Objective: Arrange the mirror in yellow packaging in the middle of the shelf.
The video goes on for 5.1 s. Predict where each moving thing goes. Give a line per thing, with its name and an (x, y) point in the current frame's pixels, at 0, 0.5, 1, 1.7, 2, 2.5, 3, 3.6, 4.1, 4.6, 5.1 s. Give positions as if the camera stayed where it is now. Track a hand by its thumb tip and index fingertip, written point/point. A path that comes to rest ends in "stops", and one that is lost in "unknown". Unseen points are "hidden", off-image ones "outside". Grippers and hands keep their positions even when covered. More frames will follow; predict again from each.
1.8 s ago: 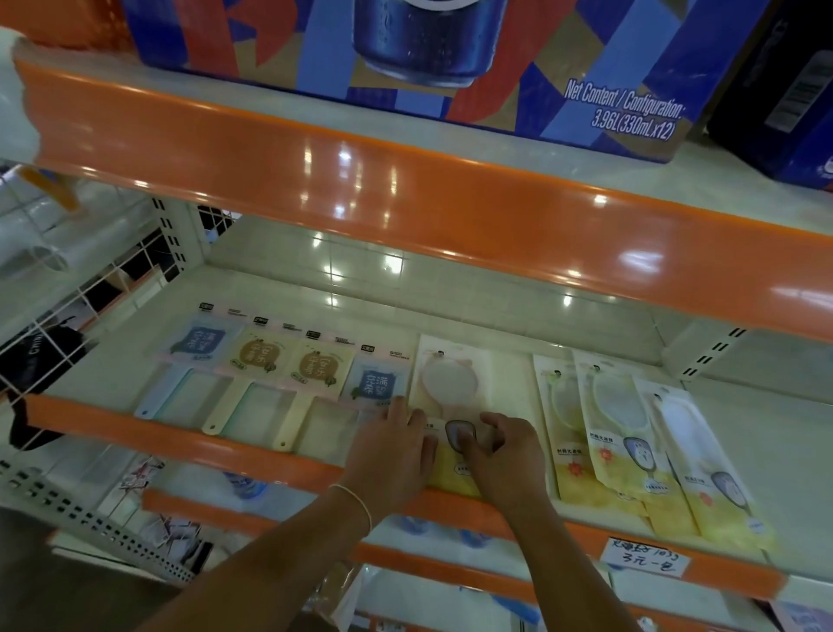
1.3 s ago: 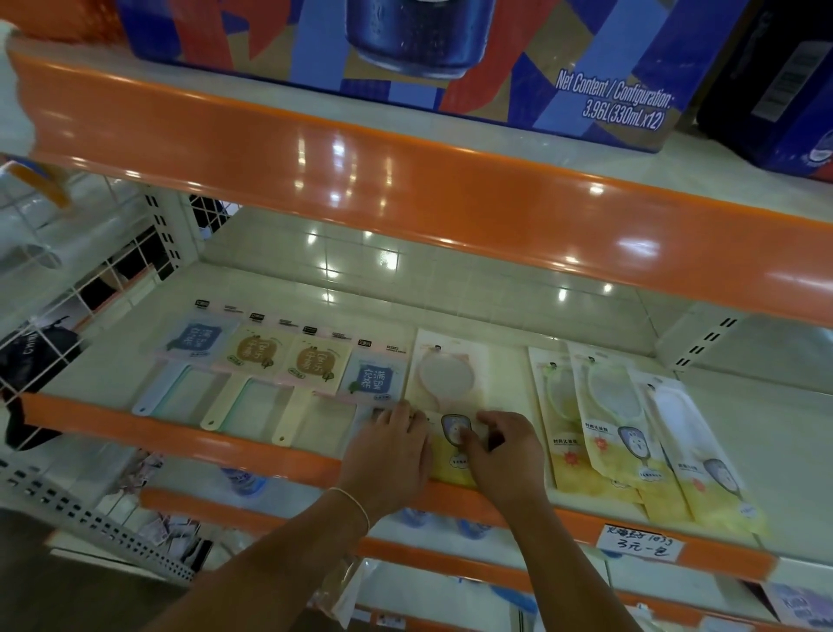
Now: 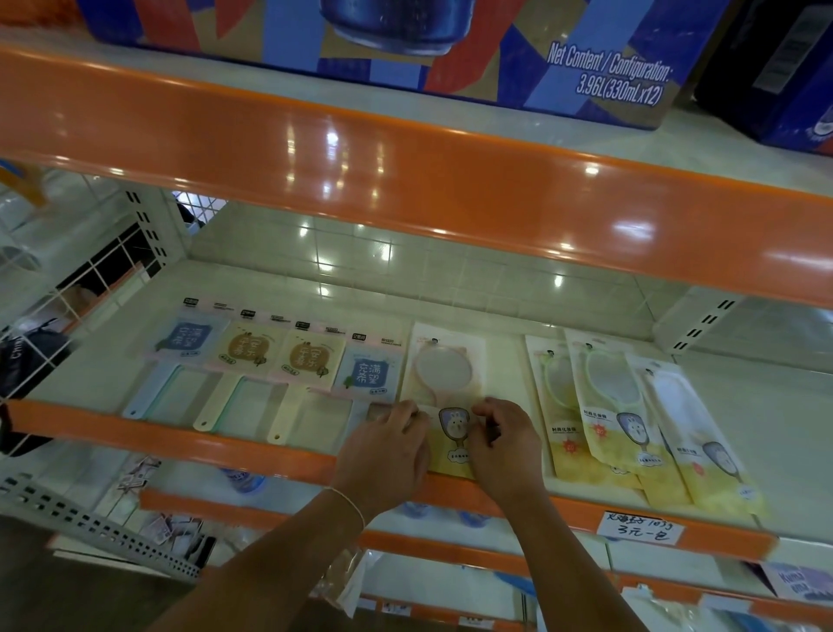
green mirror in yellow packaging: (616, 403) (616, 403) (616, 403) (605, 410) (593, 409) (523, 406) (529, 411) (541, 419) (525, 417) stops
green mirror in yellow packaging: (562, 409) (562, 409) (562, 409) (562, 409) (562, 409) (562, 409) (562, 409) (562, 409) (562, 409) (614, 397) (642, 415)
left hand: (423, 439)/(421, 428) (423, 439)/(421, 433) (499, 411)/(500, 398) (599, 414)/(589, 397) (586, 398)/(591, 366) (518, 406)/(516, 387) (519, 436)/(522, 430) (522, 449)/(521, 433) (516, 450)/(513, 450) (557, 458)/(552, 425) (564, 463)/(552, 432)
right hand: (476, 421)/(473, 409) (477, 421)/(475, 408) (582, 400)/(578, 386) (608, 419)/(656, 394) (614, 412)/(632, 392) (566, 413)/(560, 392) (552, 424)/(546, 408) (582, 424)/(579, 417) (565, 418)/(557, 406) (574, 403)/(566, 378) (594, 411)/(593, 388)

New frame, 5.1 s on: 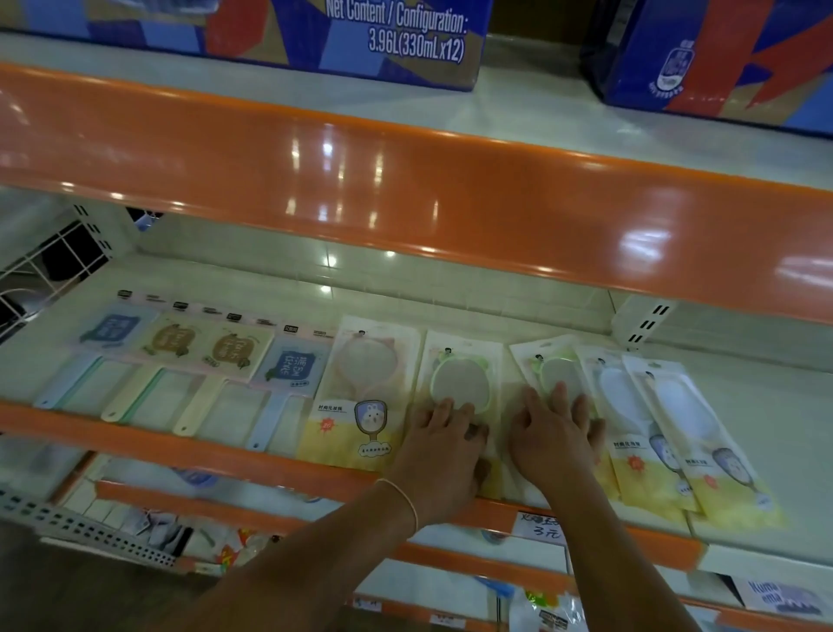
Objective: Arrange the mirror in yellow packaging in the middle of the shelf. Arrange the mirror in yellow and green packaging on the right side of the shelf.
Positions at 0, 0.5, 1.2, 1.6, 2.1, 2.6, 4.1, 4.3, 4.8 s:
yellow mirror in yellow packaging: (705, 439) (705, 439) (705, 439) (705, 439) (705, 439) (705, 439) (724, 448) (722, 449) (730, 439)
left hand: (481, 461)/(477, 429) (412, 357)/(384, 318) (418, 346)/(401, 312) (397, 338)/(389, 328) (409, 340)/(390, 328) (439, 386)/(435, 345) (502, 441)/(491, 392) (543, 434)/(530, 387) (634, 443)/(610, 411)
right hand: (524, 407)/(530, 383) (473, 400)/(485, 386) (469, 406)/(482, 385) (470, 407)/(484, 385) (467, 408)/(484, 386) (466, 410)/(483, 385) (645, 413)/(666, 403) (648, 421)/(688, 419) (671, 433)/(692, 449)

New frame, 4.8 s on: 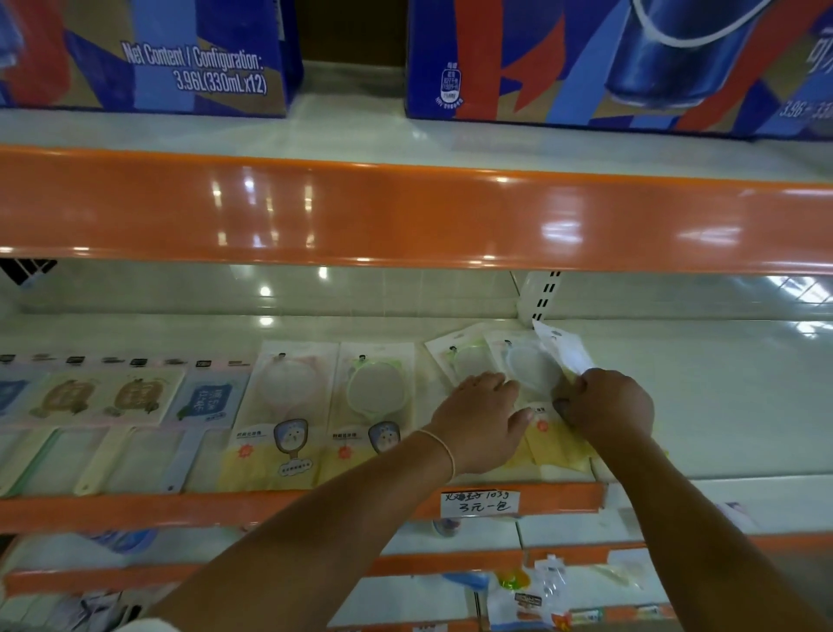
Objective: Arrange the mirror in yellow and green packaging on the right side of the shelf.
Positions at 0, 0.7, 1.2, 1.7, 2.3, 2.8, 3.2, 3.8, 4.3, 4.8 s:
yellow mirror in yellow packaging: (586, 384) (418, 419) (385, 397) (376, 402) (371, 410) stops
green mirror in yellow packaging: (485, 386) (474, 386) (463, 386) stops
left hand: (527, 407)/(510, 384) (407, 373)/(412, 371) (360, 389)/(359, 385) (357, 398)/(351, 372) (379, 447)/(371, 399) (363, 438)/(372, 405) (372, 444)/(371, 410) (381, 445)/(376, 402) (413, 412)/(410, 379) (495, 397)/(487, 382)
right hand: (567, 394)/(585, 404) (450, 382)/(472, 370) (416, 379)/(418, 374) (407, 382)/(414, 376) (404, 396)/(411, 385) (407, 402)/(410, 406) (400, 404)/(414, 386) (392, 413)/(401, 399) (491, 382)/(505, 372) (509, 395)/(569, 376)

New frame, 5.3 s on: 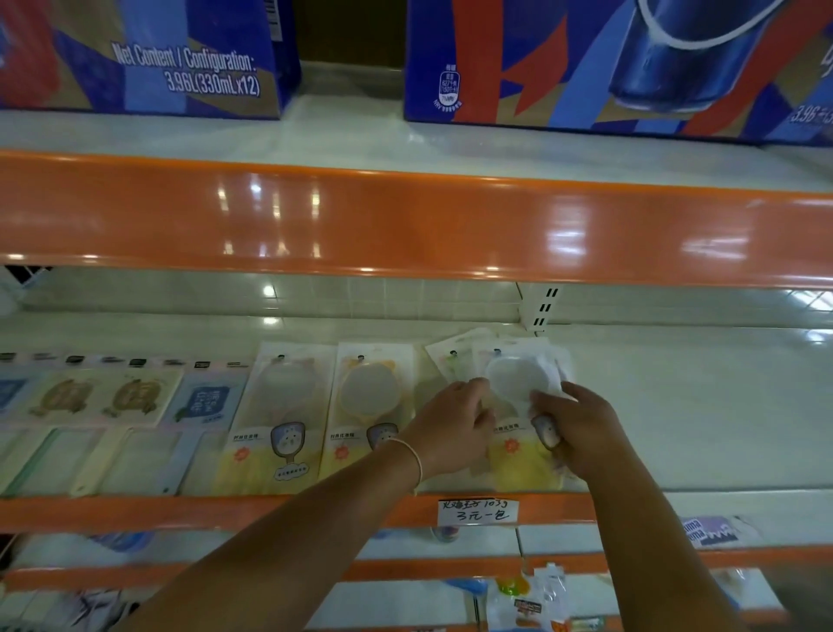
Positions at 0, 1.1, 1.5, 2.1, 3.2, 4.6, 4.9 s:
blue mirror in yellow packaging: (523, 412) (418, 401) (473, 392) (510, 396) (462, 418) stops
green mirror in yellow packaging: (462, 371) (462, 371) (462, 371) (462, 371) (462, 371) (598, 373) (591, 377)
left hand: (495, 406)/(489, 377) (391, 404)/(383, 366) (436, 408)/(428, 375) (435, 420)/(436, 389) (477, 454)/(464, 432) (518, 446)/(502, 416) (501, 457)/(499, 419)
right hand: (532, 398)/(552, 389) (431, 387)/(430, 390) (484, 382)/(480, 385) (519, 385)/(518, 384) (472, 426)/(461, 405) (535, 377)/(555, 342) (540, 383)/(560, 349)

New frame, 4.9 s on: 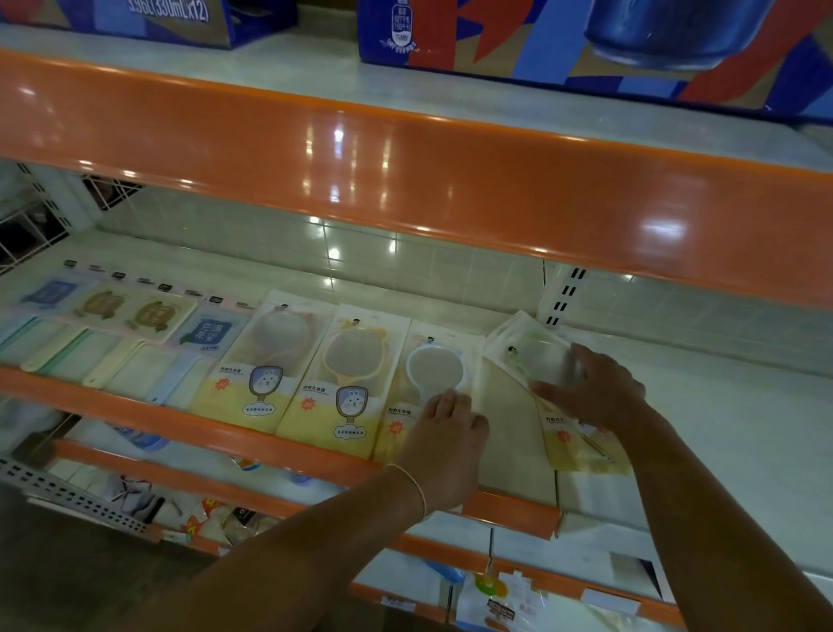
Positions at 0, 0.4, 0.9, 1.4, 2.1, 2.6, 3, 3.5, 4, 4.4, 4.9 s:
green mirror in yellow packaging: (562, 382) (567, 394) (613, 425) (589, 420) (444, 393) (424, 389) (426, 393) (428, 394) (429, 399) stops
left hand: (465, 447)/(474, 409) (490, 431)/(485, 402) (523, 443)/(516, 421) (523, 433)/(515, 420) (410, 383)/(410, 372) (444, 431)/(421, 385) (443, 436)/(425, 391) (440, 436)/(427, 389) (405, 396)/(407, 365) (413, 408)/(405, 379) (433, 404)/(425, 371)
right hand: (526, 382)/(565, 354) (534, 396)/(584, 352) (590, 405)/(646, 402) (587, 397)/(585, 397) (476, 377)/(473, 377) (462, 367)/(470, 391) (479, 386)/(481, 404) (482, 390)/(481, 406) (453, 387)/(465, 384) (441, 399)/(453, 395) (489, 380)/(504, 370)

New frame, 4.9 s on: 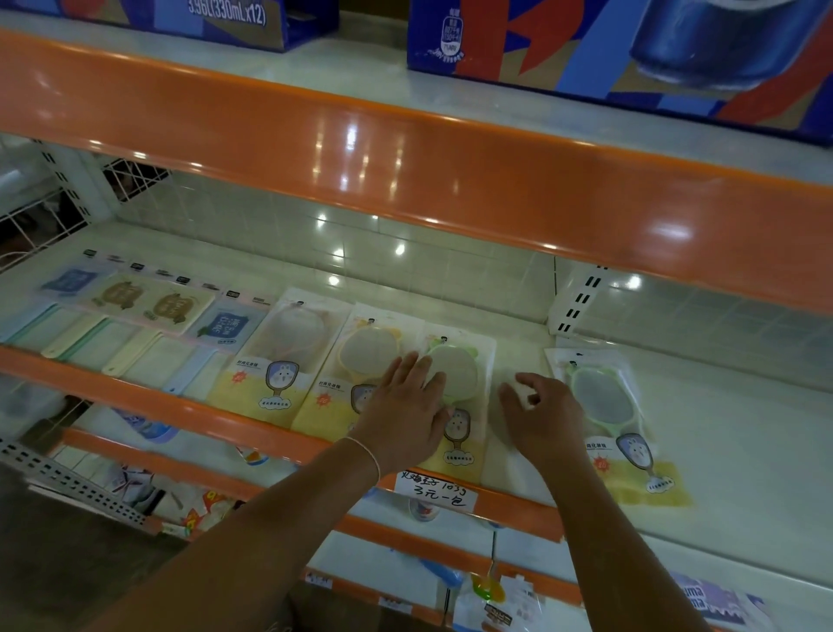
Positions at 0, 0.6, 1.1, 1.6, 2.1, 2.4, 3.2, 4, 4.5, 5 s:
green mirror in yellow packaging: (614, 426) (613, 429) (617, 422) (654, 421) (555, 416) (544, 419) (534, 424) stops
left hand: (449, 404)/(439, 372) (540, 438)/(527, 396) (531, 450)/(519, 410) (542, 452)/(530, 413) (527, 426)/(503, 394) (526, 445)/(510, 410) (514, 459)/(505, 424) (478, 458)/(481, 398) (493, 459)/(491, 409) (496, 457)/(492, 417)
right hand: (502, 383)/(517, 374) (589, 421)/(650, 407) (628, 412)/(641, 436) (669, 413)/(682, 431) (568, 401)/(576, 400) (559, 412)/(582, 392) (563, 431)/(561, 418) (507, 421)/(523, 393) (502, 422)/(521, 395) (518, 413)/(532, 397)

